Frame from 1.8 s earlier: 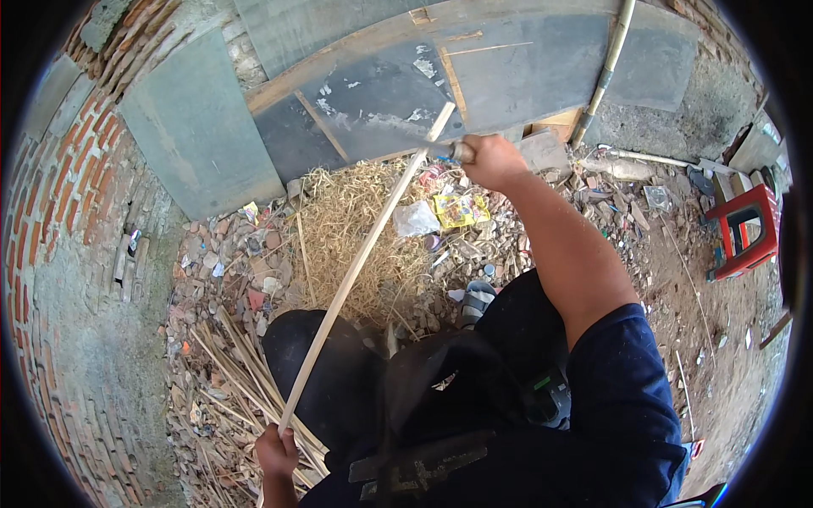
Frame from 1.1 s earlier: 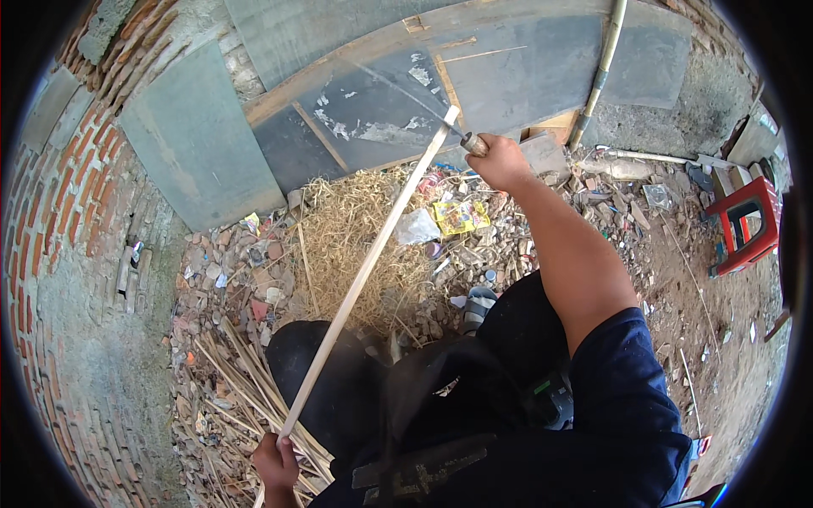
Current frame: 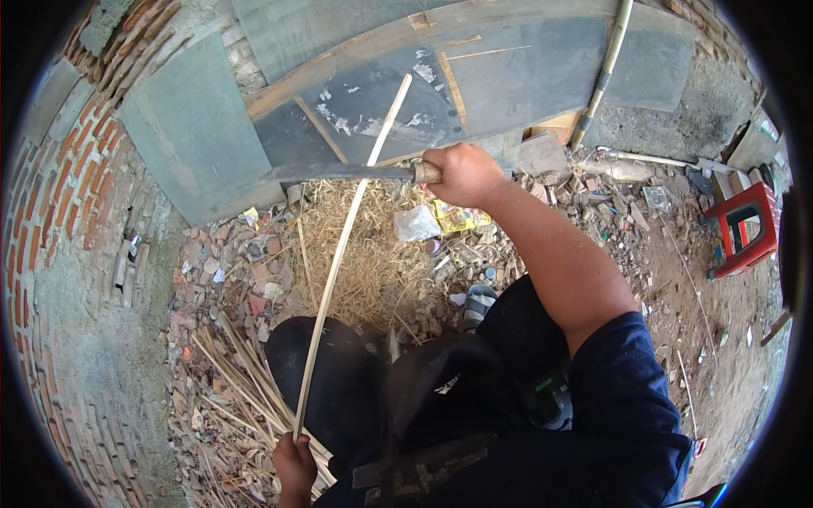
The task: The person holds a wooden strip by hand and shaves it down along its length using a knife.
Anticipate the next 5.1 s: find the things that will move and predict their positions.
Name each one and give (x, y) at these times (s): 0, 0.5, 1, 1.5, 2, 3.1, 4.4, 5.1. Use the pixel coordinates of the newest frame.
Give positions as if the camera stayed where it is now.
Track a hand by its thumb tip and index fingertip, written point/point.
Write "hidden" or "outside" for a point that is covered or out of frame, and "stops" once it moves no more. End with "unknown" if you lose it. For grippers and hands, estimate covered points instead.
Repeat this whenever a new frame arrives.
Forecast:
long pale wooden strip: (335, 263) (351, 270) (349, 268) (352, 271) (351, 270) (347, 270) stops
long knife with wooden handle: (360, 173) (358, 196) (363, 183) (392, 134) (390, 133) (367, 173) (380, 143) (347, 200)
right hand: (435, 184)/(432, 171) (435, 192)/(433, 183) (447, 182)/(440, 171) (451, 173)/(447, 164) (451, 171)/(449, 160) (431, 181)/(427, 170) (444, 166)/(441, 157) (423, 182)/(425, 176)

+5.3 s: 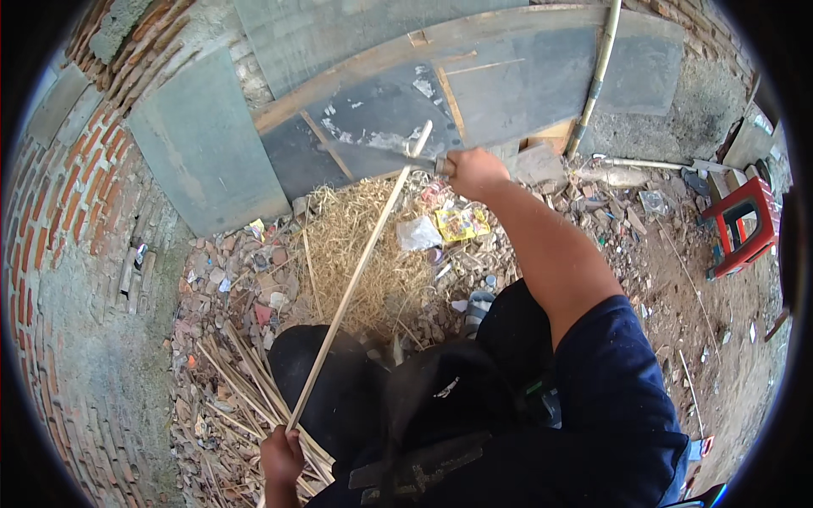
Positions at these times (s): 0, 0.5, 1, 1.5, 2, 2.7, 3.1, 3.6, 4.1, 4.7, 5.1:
long pale wooden strip: (352, 283) (354, 279) (353, 281) (343, 281) (343, 278) (351, 275) (350, 276) (349, 272) (350, 287) (347, 280) (323, 269)
long knife with wooden handle: (394, 156) (400, 153) (406, 154) (397, 150) (371, 206) (391, 154) (390, 157) (385, 162) (391, 165) (365, 232) (444, 153)
left hand: (291, 431)/(289, 441) (289, 428)/(287, 440) (288, 430)/(287, 443) (284, 434)/(286, 448) (286, 435)/(286, 448) (305, 421)/(295, 426) (300, 417)/(297, 426) (300, 415)/(299, 425) (295, 421)/(292, 433) (295, 423)/(294, 436) (296, 430)/(298, 440)
right hand: (449, 177)/(449, 172) (458, 178)/(454, 168) (466, 177)/(467, 167) (455, 179)/(457, 167) (441, 190)/(436, 178) (458, 173)/(460, 162) (454, 176)/(459, 166) (446, 177)/(453, 166) (455, 179)/(454, 169) (433, 196)/(432, 189) (489, 180)/(489, 172)

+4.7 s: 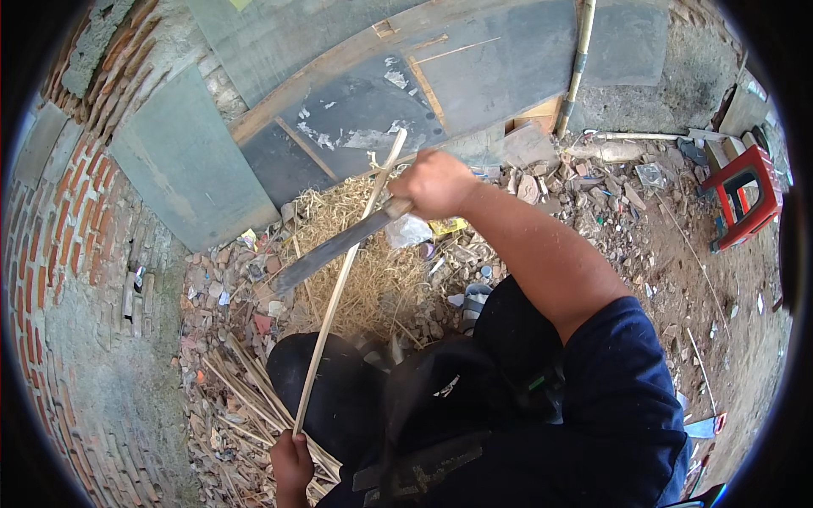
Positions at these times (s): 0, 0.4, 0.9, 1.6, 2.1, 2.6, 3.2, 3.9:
long pale wooden strip: (339, 286) (314, 276) (311, 276) (307, 277) (330, 285) (331, 284) stops
long knife with wooden handle: (349, 237) (427, 146) (427, 105) (313, 229) (318, 222) (320, 244) (332, 239) (354, 184)
right hand: (417, 193)/(415, 186) (476, 171)/(476, 162) (464, 156)/(472, 147) (390, 216)/(389, 206) (393, 215)/(393, 207) (390, 221)/(388, 209) (395, 203)/(397, 196) (428, 177)/(423, 165)

